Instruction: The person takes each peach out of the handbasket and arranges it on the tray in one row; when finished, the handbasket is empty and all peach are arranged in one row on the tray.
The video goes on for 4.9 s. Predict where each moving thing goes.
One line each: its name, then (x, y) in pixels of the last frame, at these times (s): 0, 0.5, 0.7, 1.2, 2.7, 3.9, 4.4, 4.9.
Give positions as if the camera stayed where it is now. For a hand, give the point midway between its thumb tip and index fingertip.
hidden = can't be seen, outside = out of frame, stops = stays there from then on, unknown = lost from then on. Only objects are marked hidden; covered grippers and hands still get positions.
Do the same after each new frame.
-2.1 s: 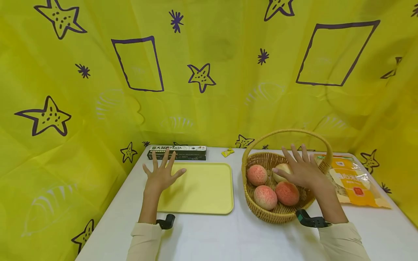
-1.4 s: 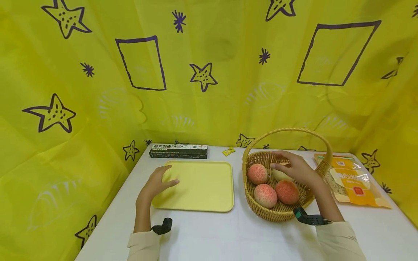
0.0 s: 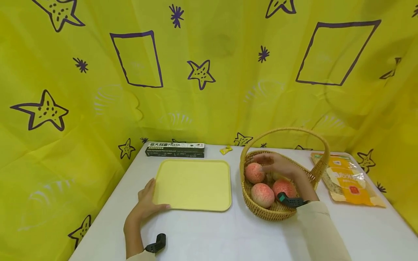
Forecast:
pink speckled peach: (254, 173) (253, 173) (253, 174) (253, 174) (256, 171) (266, 158) (268, 160) (271, 166)
right hand: (259, 165) (256, 170) (253, 172) (253, 173) (257, 170) (264, 157) (267, 156) (272, 164)

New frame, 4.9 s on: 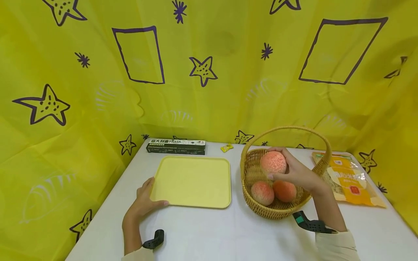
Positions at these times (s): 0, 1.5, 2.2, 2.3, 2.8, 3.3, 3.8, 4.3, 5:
pink speckled peach: (273, 165) (223, 167) (205, 176) (202, 176) (189, 175) (177, 174) (168, 172) (164, 170) (163, 172)
right hand: (273, 163) (220, 166) (205, 175) (203, 175) (190, 175) (176, 174) (169, 172) (165, 169) (165, 170)

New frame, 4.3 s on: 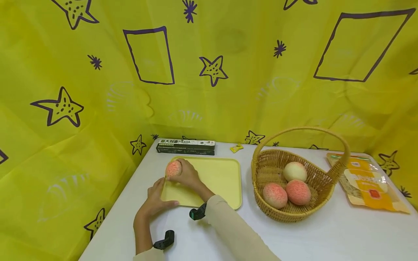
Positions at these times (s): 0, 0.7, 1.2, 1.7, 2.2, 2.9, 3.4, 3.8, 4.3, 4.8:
right hand: (174, 169) (175, 170) (175, 171) (176, 171) (179, 171) (180, 165) (179, 165) (194, 182) (241, 191) (284, 167)

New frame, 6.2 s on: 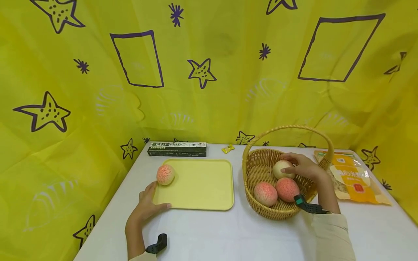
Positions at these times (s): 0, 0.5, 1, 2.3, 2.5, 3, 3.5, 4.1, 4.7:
cream and pink peach: (283, 170) (279, 168) (278, 169) (278, 161) (279, 162) (280, 163) (283, 163) (283, 162) (281, 167)

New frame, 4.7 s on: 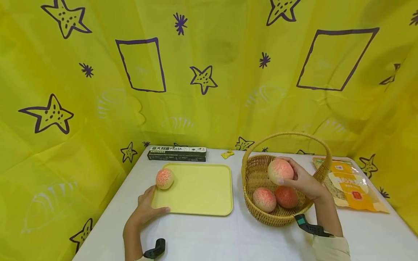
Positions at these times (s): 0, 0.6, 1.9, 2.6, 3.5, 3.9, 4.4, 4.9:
cream and pink peach: (280, 172) (274, 180) (227, 186) (204, 187) (189, 181) (184, 179) stops
right hand: (281, 171) (274, 180) (225, 187) (203, 187) (187, 181) (182, 178) stops

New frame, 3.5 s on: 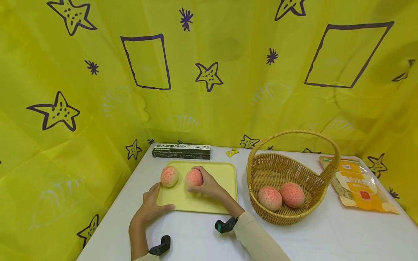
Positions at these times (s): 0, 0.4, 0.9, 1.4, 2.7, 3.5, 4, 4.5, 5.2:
right hand: (192, 179) (187, 176) (188, 174) (187, 176) (188, 176) (192, 173) (194, 171) (200, 164) (201, 174)

